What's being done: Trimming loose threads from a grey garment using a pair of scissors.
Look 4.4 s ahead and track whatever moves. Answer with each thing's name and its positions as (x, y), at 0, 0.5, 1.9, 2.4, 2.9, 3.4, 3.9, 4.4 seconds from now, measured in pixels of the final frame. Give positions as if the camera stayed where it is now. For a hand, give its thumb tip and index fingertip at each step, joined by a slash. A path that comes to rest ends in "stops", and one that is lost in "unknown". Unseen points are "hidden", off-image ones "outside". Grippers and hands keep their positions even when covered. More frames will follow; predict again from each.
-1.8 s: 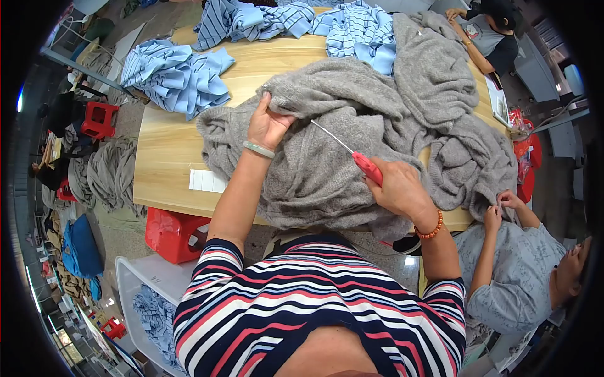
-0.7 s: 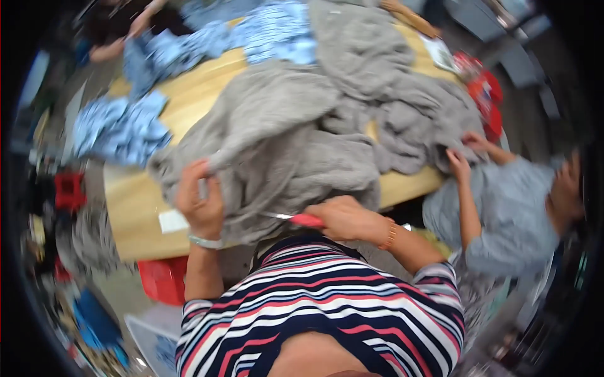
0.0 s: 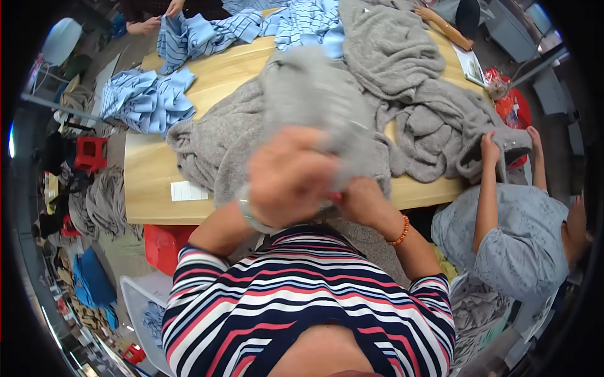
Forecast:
red-handled scissors: (333, 196) (523, 117) (304, 155) (311, 117) (313, 122) (251, 163) (253, 160) (262, 155)
grey knit cardigan: (316, 113) (456, 111) (418, 106) stops
grey knit cardigan: hidden (292, 154) (252, 151) (224, 144) (238, 134) (247, 127) (240, 127) (248, 121)
left hand: (328, 164)/(332, 162) (440, 194)/(440, 188) (193, 128)/(195, 126) (225, 176)/(225, 159) (206, 137)/(213, 132) (219, 147)/(223, 145) (215, 148)/(219, 144) (231, 134)/(228, 136)
right hand: (334, 196)/(327, 181) (512, 117)/(514, 123) (319, 178)/(311, 158) (309, 145)/(313, 123) (315, 142)/(318, 129) (265, 176)/(266, 166) (265, 174)/(264, 162) (276, 171)/(276, 160)

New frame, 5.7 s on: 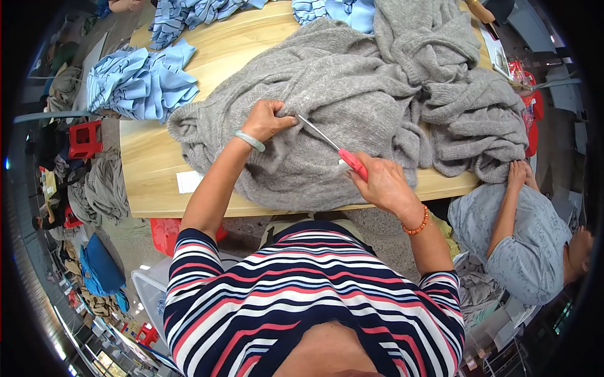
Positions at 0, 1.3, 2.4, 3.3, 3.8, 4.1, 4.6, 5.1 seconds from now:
red-handled scissors: (339, 150) (358, 157) (395, 123) (358, 153) (333, 174) (428, 165) (363, 134) (313, 94)
grey knit cardigan: (326, 123) (324, 122) (296, 133) (322, 119) (348, 113) (353, 132) (319, 88) (304, 75)
left hand: (297, 118)/(290, 119) (318, 121)/(316, 124) (211, 92)/(186, 85) (316, 96)/(314, 94) (312, 64)/(316, 60) (201, 201)/(173, 150) (234, 78)/(237, 74) (229, 76)/(237, 69)
right hand: (352, 175)/(355, 162) (369, 184)/(372, 169) (383, 143)/(382, 143) (374, 179)/(374, 170) (349, 187)/(342, 175) (430, 168)/(431, 160) (381, 153)/(372, 136) (332, 123)/(322, 95)

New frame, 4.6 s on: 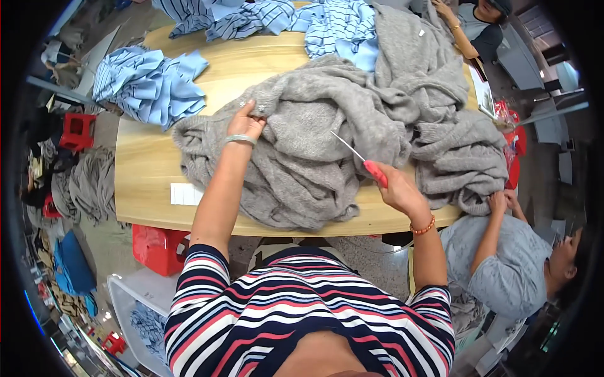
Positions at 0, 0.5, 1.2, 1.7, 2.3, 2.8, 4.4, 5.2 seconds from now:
red-handled scissors: (364, 161) (328, 122) (382, 163) (337, 144) (349, 157) (378, 177) (380, 213) (340, 195)
grey knit cardigan: (326, 118) (323, 106) (321, 128) (330, 123) (341, 122) (349, 123) (345, 145) (313, 132)
left hand: (251, 97)/(253, 94) (256, 93)/(263, 88) (268, 98)/(276, 99) (302, 114)/(301, 112) (299, 110)/(301, 109) (336, 147)/(330, 154) (339, 163)/(335, 164) (272, 130)/(270, 129)
right hand: (379, 179)/(371, 164) (342, 148)/(336, 124) (383, 186)/(384, 172) (346, 168)/(351, 158) (357, 180)/(360, 168) (385, 200)/(386, 184) (387, 231)/(387, 215) (350, 212)/(349, 196)

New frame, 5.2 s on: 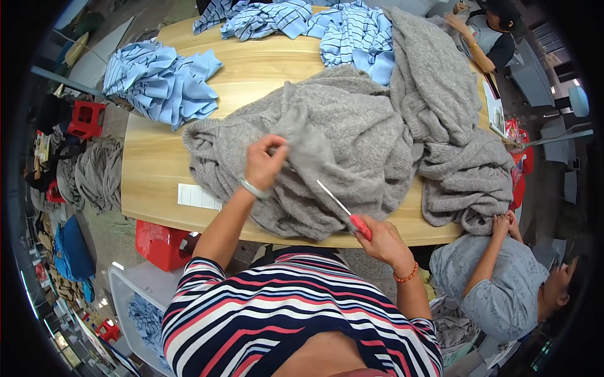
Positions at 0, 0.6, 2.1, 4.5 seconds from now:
red-handled scissors: (350, 215) hidden (299, 214) (322, 193)
grey knit cardigan: (330, 151) (454, 204) (444, 188) (444, 188)
grey knit cardigan: hidden (409, 139) (284, 173) (278, 161)
left hand: (291, 148)/(289, 146) (416, 264)/(420, 263) (221, 178)/(213, 165) unknown
right hand: (358, 232)/(358, 216) (450, 217)/(465, 201) (306, 234)/(308, 207) (328, 212)/(328, 195)

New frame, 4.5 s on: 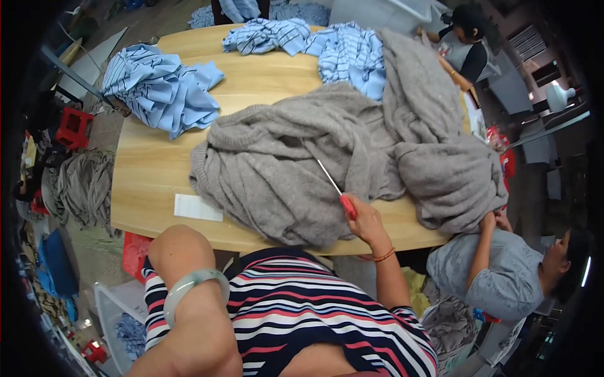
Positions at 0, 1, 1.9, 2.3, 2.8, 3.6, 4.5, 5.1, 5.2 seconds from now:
red-handled scissors: (341, 194) (360, 152) (299, 223) (293, 220) (305, 210) (329, 202) (345, 194) (350, 188) (340, 197)
grey knit cardigan: (297, 165) (318, 156) (305, 170) (300, 168) (302, 165) (313, 163) (318, 160) stops
right hand: (348, 213)/(347, 196) (363, 172)/(365, 154) (313, 240)/(307, 222) (307, 237)/(303, 220) (315, 228)/(311, 209) (336, 221)/(336, 205) (350, 212)/(351, 197) (354, 210)/(353, 195) (350, 213)/(348, 198)

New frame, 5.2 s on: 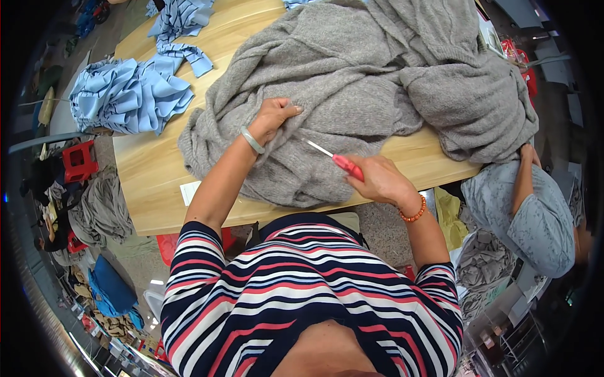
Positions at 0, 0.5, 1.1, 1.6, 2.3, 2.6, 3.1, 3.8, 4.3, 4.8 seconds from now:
red-handled scissors: (333, 156) (342, 145) (371, 126) (416, 104) (366, 140) (333, 165) (291, 181) (320, 192) (352, 204) (390, 189)
grey knit cardigan: (302, 108) (292, 106) (306, 99) (295, 102) (287, 133) (289, 140) (287, 151) (299, 152) (313, 160) (318, 164)
left hand: (302, 110)/(303, 110) (305, 150)/(305, 154) (228, 68)/(218, 69) (263, 172)/(275, 172) (210, 149)/(204, 141) (216, 150)/(214, 145) (218, 151)/(218, 149) (256, 167)/(263, 162) (290, 181)/(294, 175) (365, 203)/(362, 211)
right hand: (348, 175)/(344, 155) (352, 169)/(347, 148) (372, 150)/(373, 129) (413, 131)/(416, 108) (369, 164)/(368, 143) (348, 184)/(338, 160) (312, 199)/(302, 179) (340, 207)/(331, 188) (372, 217)/(364, 201) (403, 209)/(393, 193)

